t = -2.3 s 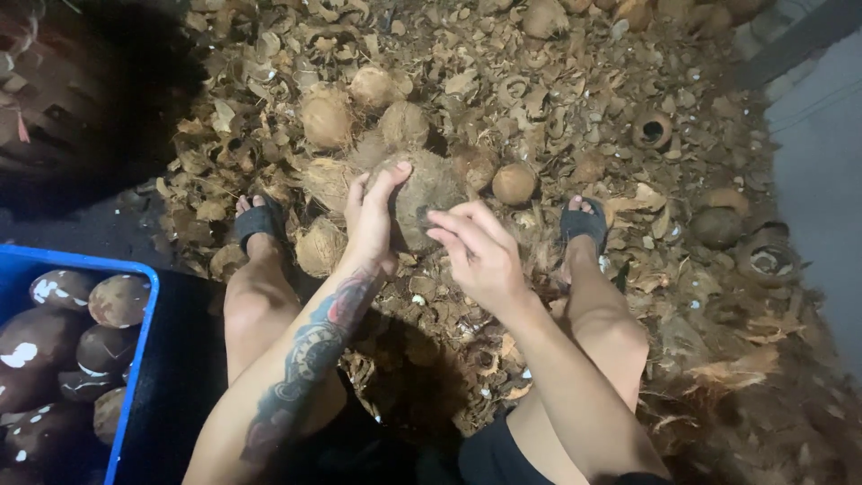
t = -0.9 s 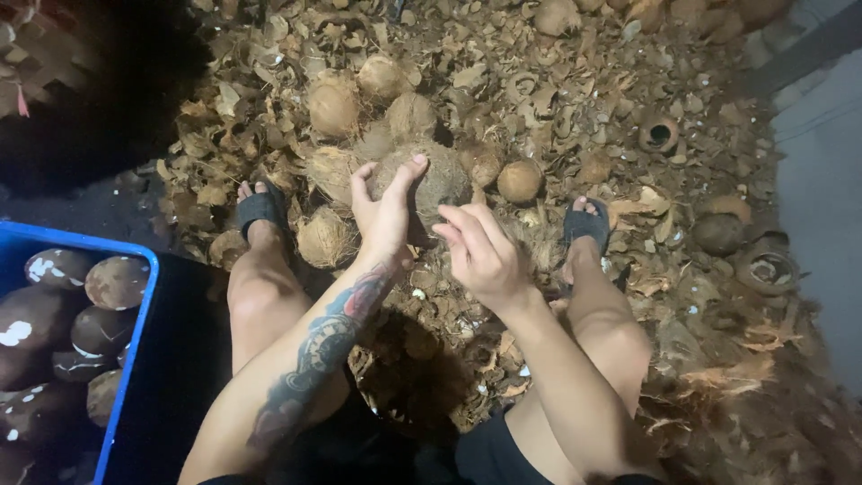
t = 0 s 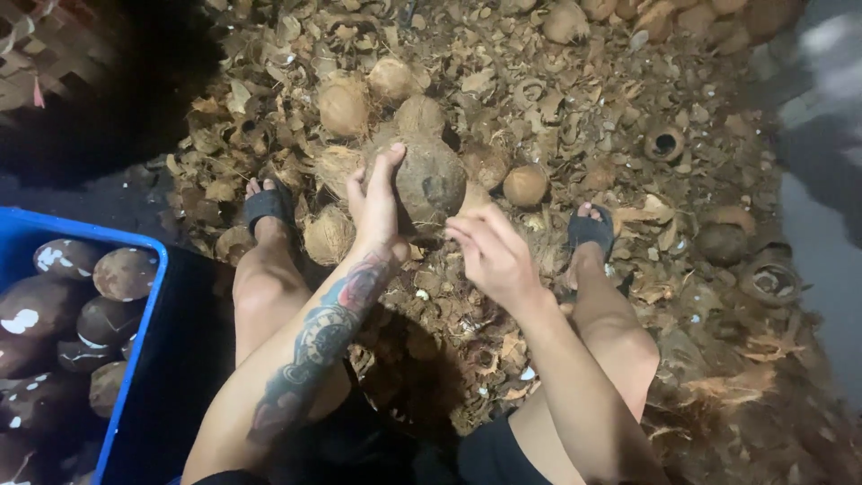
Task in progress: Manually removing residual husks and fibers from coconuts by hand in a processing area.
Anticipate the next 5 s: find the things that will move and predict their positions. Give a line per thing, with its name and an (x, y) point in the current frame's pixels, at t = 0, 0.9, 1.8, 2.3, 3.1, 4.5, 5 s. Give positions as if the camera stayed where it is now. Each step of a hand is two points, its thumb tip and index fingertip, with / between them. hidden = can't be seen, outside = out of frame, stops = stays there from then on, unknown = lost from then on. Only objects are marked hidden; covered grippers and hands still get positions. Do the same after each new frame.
dark brown coconut: (428, 181) (387, 179) (375, 188) (400, 181) (425, 212) (414, 221) (415, 218)
left hand: (402, 139)/(373, 160) (351, 141)/(343, 165) (329, 142)/(341, 144) (352, 142)/(376, 141) (421, 179)/(405, 163) (408, 194)/(403, 158) (413, 200)/(403, 161)
right hand: (456, 227)/(447, 224) (437, 199)/(435, 207) (527, 263)/(540, 265) (455, 191)/(457, 146) (448, 219)/(452, 201) (492, 179)/(487, 183) (478, 187)/(469, 197)

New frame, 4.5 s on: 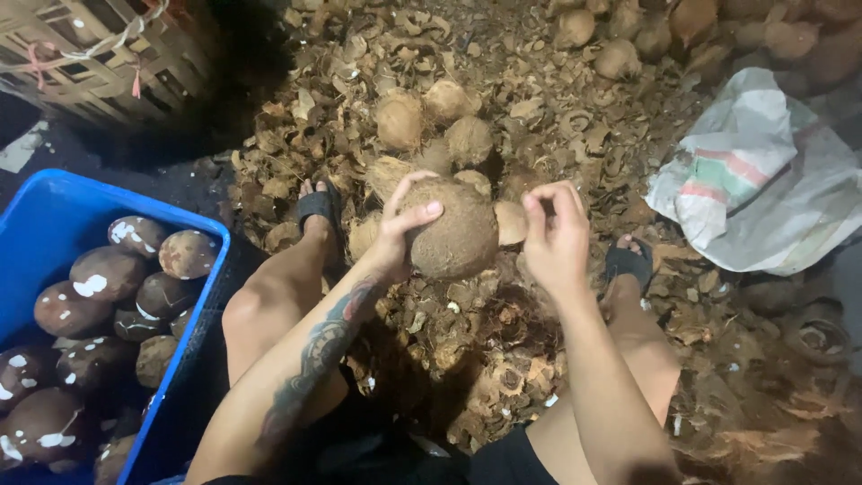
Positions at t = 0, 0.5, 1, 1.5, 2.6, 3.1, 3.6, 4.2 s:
dark brown coconut: (451, 229) (452, 226) (452, 230) (456, 230) (488, 232) (478, 238) (484, 230) (463, 217)
left hand: (449, 202)/(446, 168) (454, 208)/(447, 170) (452, 217)/(452, 174) (453, 220)/(456, 177) (489, 222)/(490, 175) (483, 242)/(485, 181) (451, 194)/(461, 162) (433, 183)/(451, 181)
right hand: (531, 197)/(525, 200) (516, 203)/(506, 212) (498, 217)/(497, 214) (516, 223)/(512, 218) (529, 235)/(524, 232) (537, 211)/(529, 221) (529, 234)/(525, 198) (496, 231)/(496, 227)

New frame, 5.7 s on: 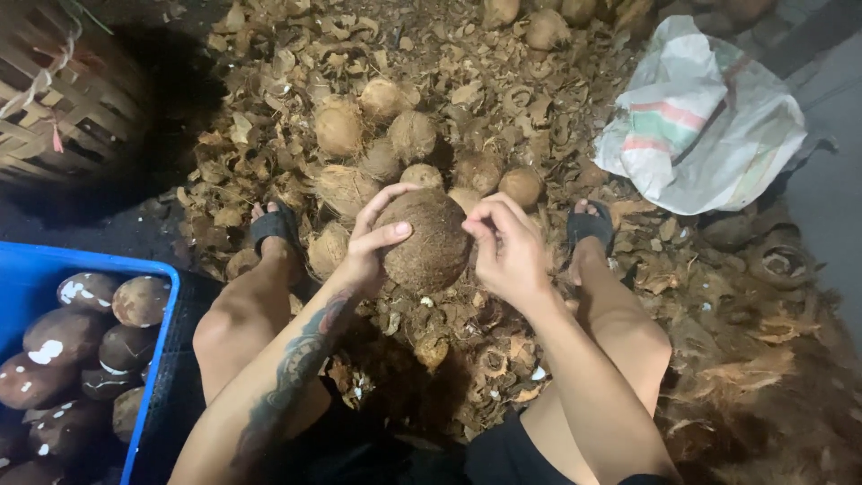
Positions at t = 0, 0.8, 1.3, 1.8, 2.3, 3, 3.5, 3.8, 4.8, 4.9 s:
dark brown coconut: (424, 241) (435, 260) (438, 258) (428, 246) (424, 247) (415, 239) (410, 231) (410, 229) (426, 219) (427, 220)
left hand: (417, 237)/(430, 185) (446, 273)/(449, 210) (454, 272)/(449, 211) (440, 251)/(438, 193) (441, 255)/(433, 195) (420, 226)/(413, 184) (402, 217)/(406, 170) (404, 218)/(407, 167) (418, 202)/(424, 150) (418, 205)/(422, 151)
right hand: (467, 217)/(466, 224) (489, 228)/(495, 234) (471, 237)/(479, 243) (543, 194)/(532, 208) (480, 227)/(474, 229) (490, 212)/(496, 219) (460, 204)/(457, 205) (455, 202)/(459, 216) (473, 192)/(475, 211) (477, 191)/(480, 211)

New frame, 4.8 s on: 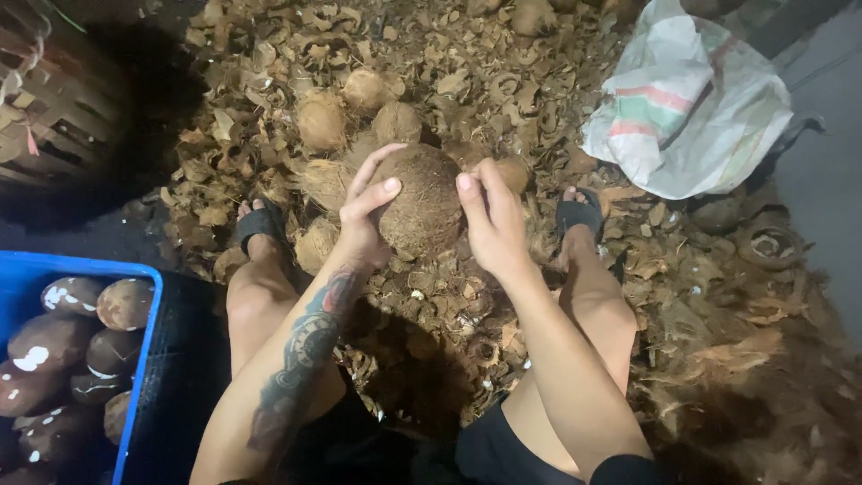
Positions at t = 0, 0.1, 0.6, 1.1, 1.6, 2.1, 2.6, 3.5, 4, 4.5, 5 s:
dark brown coconut: (419, 201) (419, 202) (406, 188) (431, 178) (408, 182) (408, 182) (418, 194) (425, 192) (412, 204) (417, 221) (428, 231)
left hand: (410, 183)/(415, 133) (411, 186)/(413, 134) (370, 155)/(389, 137) (436, 196)/(407, 136) (416, 181)/(390, 123) (392, 153)/(377, 137) (416, 163)/(393, 147) (440, 205)/(431, 159) (368, 148)/(372, 148) (402, 178)/(405, 180) (425, 194)/(412, 183)
right hand: (465, 174)/(468, 193) (469, 173)/(473, 193) (456, 169)/(450, 145) (427, 192)/(464, 127) (415, 208)/(436, 140) (425, 185)/(423, 151) (524, 153)/(490, 182) (453, 156)/(448, 139) (442, 177)/(439, 158) (406, 210)/(427, 164) (464, 192)/(468, 198)

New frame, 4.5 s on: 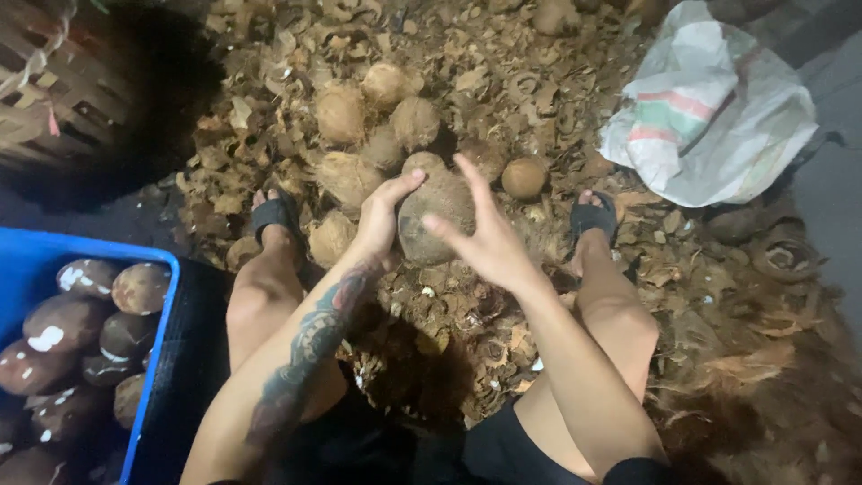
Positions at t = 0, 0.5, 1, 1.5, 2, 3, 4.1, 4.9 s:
dark brown coconut: (435, 217) (445, 227) (410, 214) (393, 230) (275, 148) (221, 139) (218, 149) (218, 149)
small round orange-brown coconut: (525, 178) (525, 178) (525, 178) (506, 143) (401, 65) (205, 50) (255, 119) (255, 119)
left hand: (420, 171)/(422, 173) (443, 189)/(429, 177) (406, 184)/(395, 181) (402, 209)/(396, 206) (251, 126)/(243, 141) (231, 143)/(207, 132) (306, 86)/(306, 71) (381, 115)/(377, 88)
right hand: (424, 205)/(447, 158) (482, 188)/(485, 195) (491, 205)/(501, 194) (500, 189)/(515, 158) (446, 131)/(478, 96) (289, 128)/(271, 103) (469, 172)/(467, 175) (445, 171)/(468, 156)

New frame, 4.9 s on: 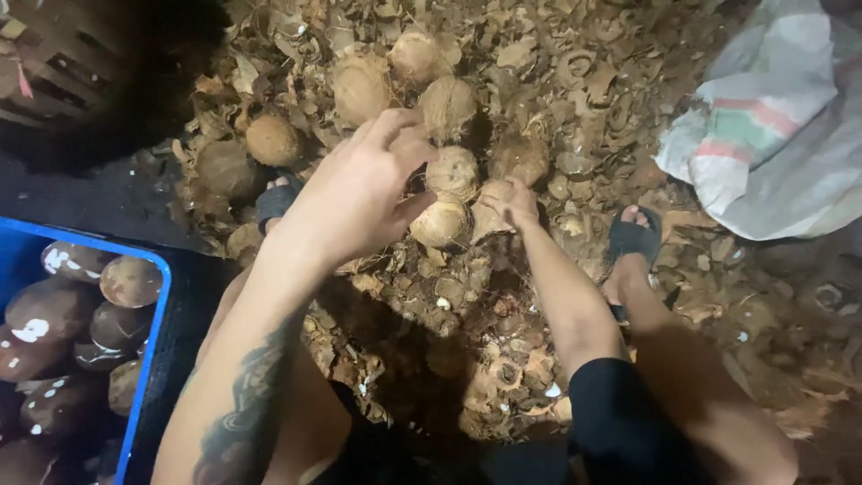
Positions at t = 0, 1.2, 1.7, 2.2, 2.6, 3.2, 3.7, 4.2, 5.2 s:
pale coconut with fiber tuft: (494, 212) (460, 225) (481, 235) (489, 250) (475, 246) (477, 249) (484, 257) (494, 267) (448, 223)
left hand: (429, 196)/(427, 159) (482, 280)/(442, 163) (503, 307)/(471, 179) (510, 310)/(486, 188) (508, 301)/(477, 182) (502, 317)/(474, 179) (491, 334)/(484, 202) (507, 337)/(501, 213) (476, 264)/(424, 162)
right hand: (480, 195)/(507, 177) (530, 215)/(525, 210) (522, 233)/(527, 236) (563, 213)/(560, 217) (585, 217)/(588, 213) (512, 240)/(524, 232) (536, 243)/(542, 236) (748, 191)/(751, 198) (567, 288)/(570, 271)

